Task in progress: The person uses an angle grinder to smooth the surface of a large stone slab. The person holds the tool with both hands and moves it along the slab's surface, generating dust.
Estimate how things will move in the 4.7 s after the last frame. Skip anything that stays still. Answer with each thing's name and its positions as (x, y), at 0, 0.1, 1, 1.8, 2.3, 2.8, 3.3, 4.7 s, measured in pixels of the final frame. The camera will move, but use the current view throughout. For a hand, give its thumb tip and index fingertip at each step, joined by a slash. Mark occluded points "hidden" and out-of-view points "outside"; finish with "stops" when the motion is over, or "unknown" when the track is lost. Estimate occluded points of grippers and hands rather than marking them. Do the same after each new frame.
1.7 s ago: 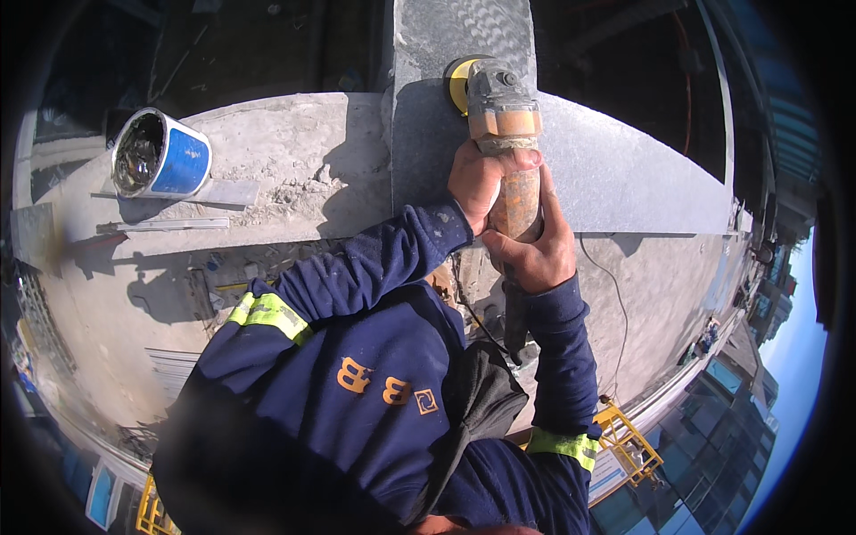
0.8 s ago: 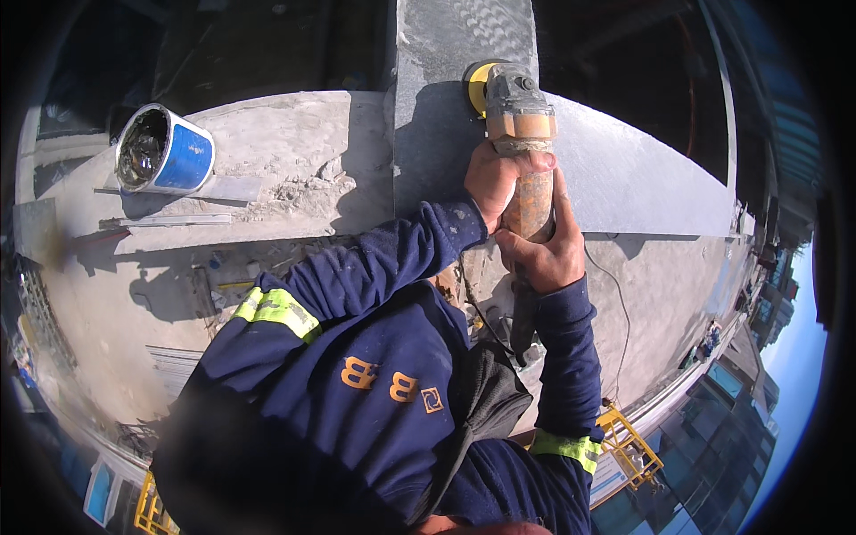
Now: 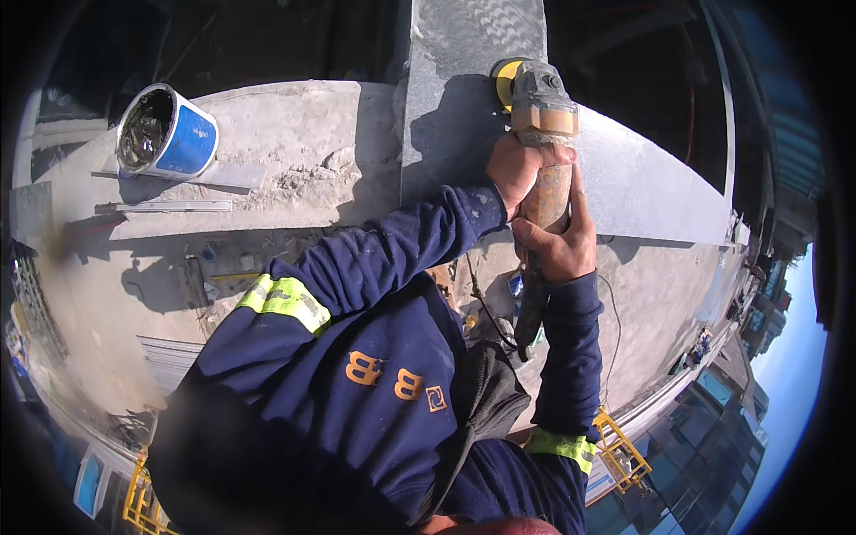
orange angle grinder with yellow disc: (544, 170) (549, 172) (518, 151) (523, 158) (496, 157) (563, 173) (558, 167) (537, 160)
left hand: (565, 150)/(563, 139) (573, 155)/(569, 143) (537, 133)/(536, 121) (545, 138)/(543, 127) (511, 136)/(512, 126) (587, 157)/(583, 144) (580, 149)/(578, 139) (561, 140)/(559, 127)
right hand: (517, 223)/(567, 163) (521, 225)/(572, 167) (491, 210)/(542, 144) (494, 216)/(546, 152) (470, 221)/(524, 147) (530, 219)/(576, 168) (526, 213)/(575, 163) (508, 212)/(560, 152)

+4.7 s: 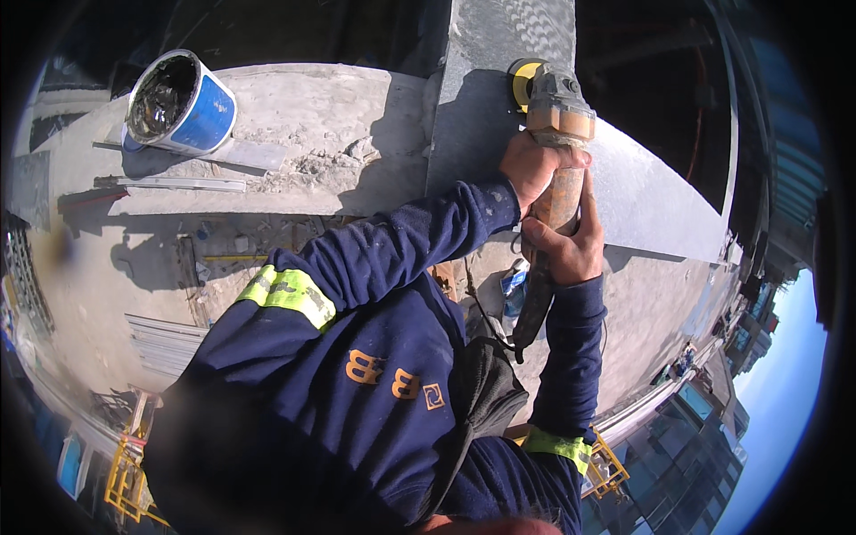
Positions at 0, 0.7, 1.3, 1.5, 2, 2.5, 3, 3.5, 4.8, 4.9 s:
orange angle grinder with yellow disc: (558, 174) (522, 169) (573, 177) (529, 160) (585, 180) (516, 151) (583, 177) (529, 168) (550, 148) (544, 137)
left hand: (584, 158)/(582, 145) (548, 149)/(547, 137) (597, 163)/(593, 150) (548, 140)/(546, 128) (611, 168)/(605, 156) (535, 131)/(534, 122) (609, 163)/(603, 151) (552, 153)/(546, 135) (578, 180)/(558, 115) (562, 162)/(555, 112)
right hand: (527, 222)/(579, 168) (495, 226)/(552, 157) (542, 222)/(588, 172) (500, 217)/(552, 148) (557, 220)/(597, 177) (489, 211)/(548, 140) (552, 219)/(597, 173) (496, 224)/(559, 154) (519, 137)/(587, 84) (511, 125)/(573, 68)

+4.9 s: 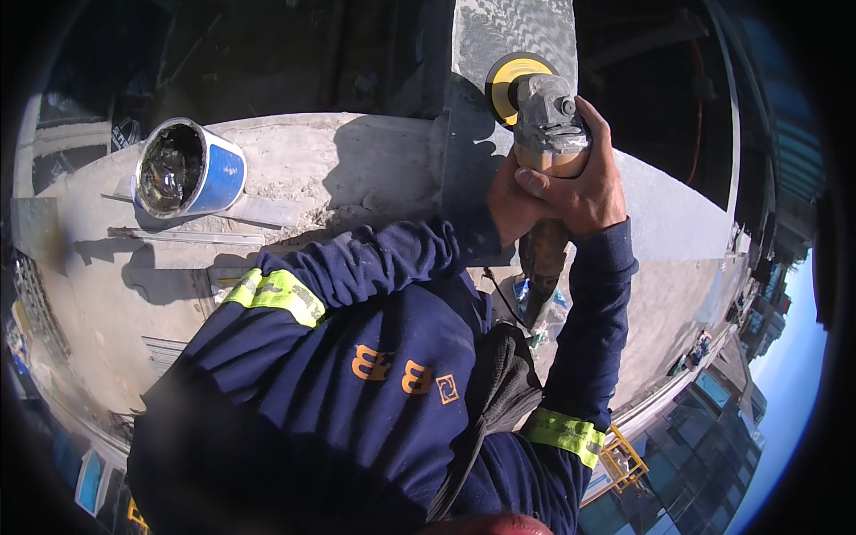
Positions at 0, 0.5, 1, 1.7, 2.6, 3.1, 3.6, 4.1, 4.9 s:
orange angle grinder with yellow disc: (550, 178) (535, 160) (530, 155) (531, 151) (535, 162) (535, 170) (532, 170) (535, 175) (577, 219)
left hand: (567, 201)/(560, 148) (546, 176)/(553, 138) (544, 169)/(543, 126) (544, 168)/(546, 124) (546, 173)/(552, 137) (551, 188)/(552, 146) (547, 180)/(552, 144) (552, 191)/(558, 153) (603, 226)/(593, 174)
right hand: (517, 173)/(577, 103) (506, 146)/(544, 77) (504, 139)/(541, 78) (501, 134)/(541, 74) (507, 149)/(547, 89) (507, 156)/(548, 94) (504, 158)/(542, 94) (510, 160)/(553, 102) (540, 277)/(609, 224)

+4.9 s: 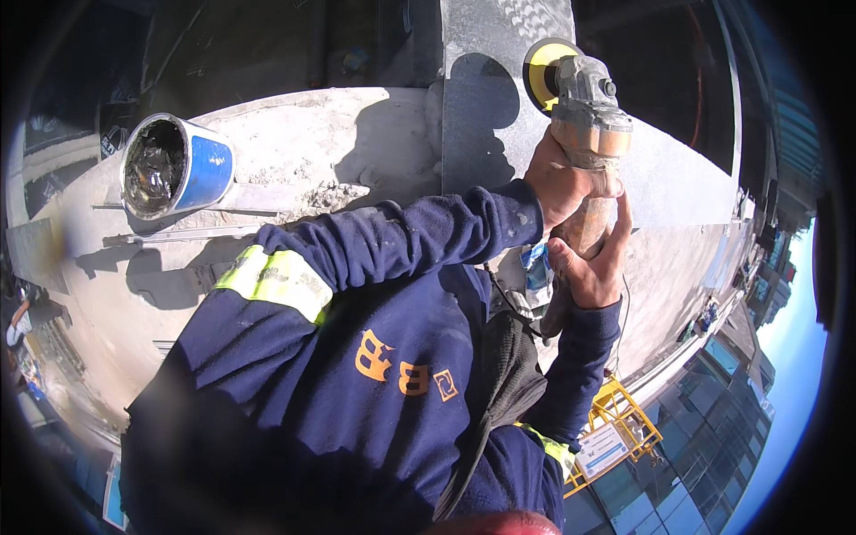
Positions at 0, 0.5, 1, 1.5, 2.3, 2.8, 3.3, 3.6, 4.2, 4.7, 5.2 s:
orange angle grinder with yellow disc: (587, 183) (602, 221) (603, 185) (613, 169) (609, 210) (618, 179) (620, 211) (621, 187) (623, 191) (621, 182) (622, 177)
left hand: (615, 190)/(600, 136) (629, 219)/(628, 192) (628, 173)/(623, 162) (639, 160)/(635, 151) (636, 208)/(633, 188) (645, 171)/(639, 155) (649, 208)/(638, 182) (649, 178)/(642, 159) (650, 185)/(645, 169) (651, 174)/(646, 163) (651, 170)/(646, 157)
right hand: (553, 246)/(619, 187) (568, 259)/(623, 223) (575, 224)/(622, 188) (584, 203)/(629, 174) (591, 249)/(618, 209) (608, 223)/(631, 179) (614, 251)/(629, 203) (609, 230)/(631, 187) (606, 222)/(633, 194) (600, 211)/(631, 183) (599, 206)/(632, 180)

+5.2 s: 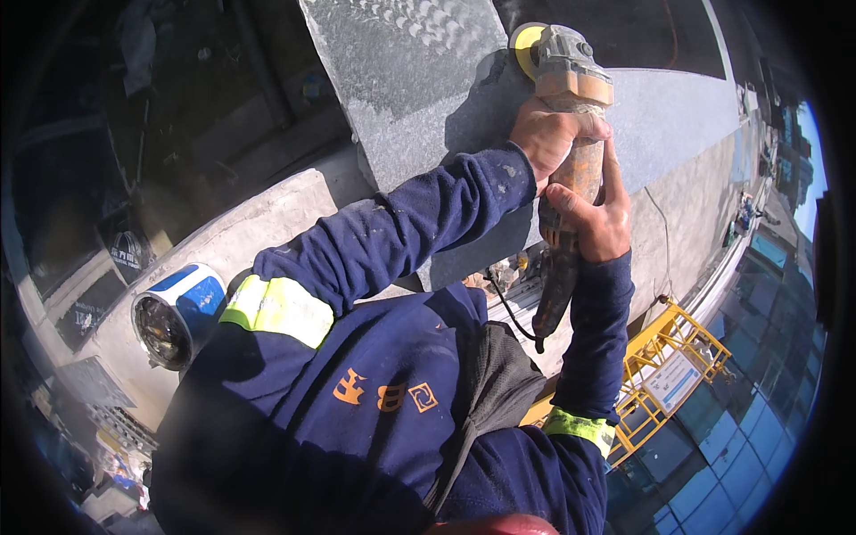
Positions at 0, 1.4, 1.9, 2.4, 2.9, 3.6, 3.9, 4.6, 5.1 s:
orange angle grinder with yellow disc: (575, 144) (567, 141) (565, 126) (563, 120) (561, 110) (572, 103) (559, 88) outside (550, 31)
left hand: (603, 128)/(597, 110) (594, 126)/(587, 107) (594, 109)/(587, 91) (592, 98)/(583, 79) (589, 91)/(581, 72) (597, 81)/(586, 70) (587, 67)/(574, 50) outside outside
right hand: (552, 191)/(593, 137) (546, 190)/(587, 128) (545, 172)/(587, 111) (543, 162)/(584, 104) (544, 152)/(579, 95) (562, 153)/(584, 94) (554, 135)/(571, 77) (521, 1)/outside (542, 55)/(555, 13)

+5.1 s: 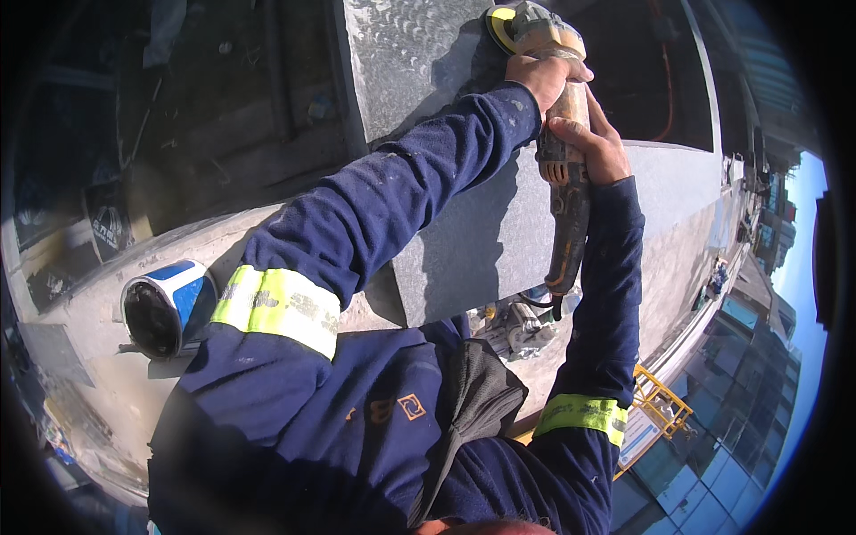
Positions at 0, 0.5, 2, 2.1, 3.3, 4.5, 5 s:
orange angle grinder with yellow disc: (562, 100) (556, 139) (558, 116) (558, 111) (549, 29) (558, 185) (560, 219)
left hand: (585, 71)/(564, 59) (582, 123)/(569, 109) (585, 95)/(568, 82) (585, 86)/(568, 75) outside (584, 171)/(574, 150) (584, 214)/(579, 185)
right hand: (553, 122)/(569, 84) (544, 179)/(569, 129) (555, 157)/(569, 107) (555, 148)/(568, 100) (540, 40)/(555, 9) (544, 228)/(576, 171) (552, 306)/(578, 262)

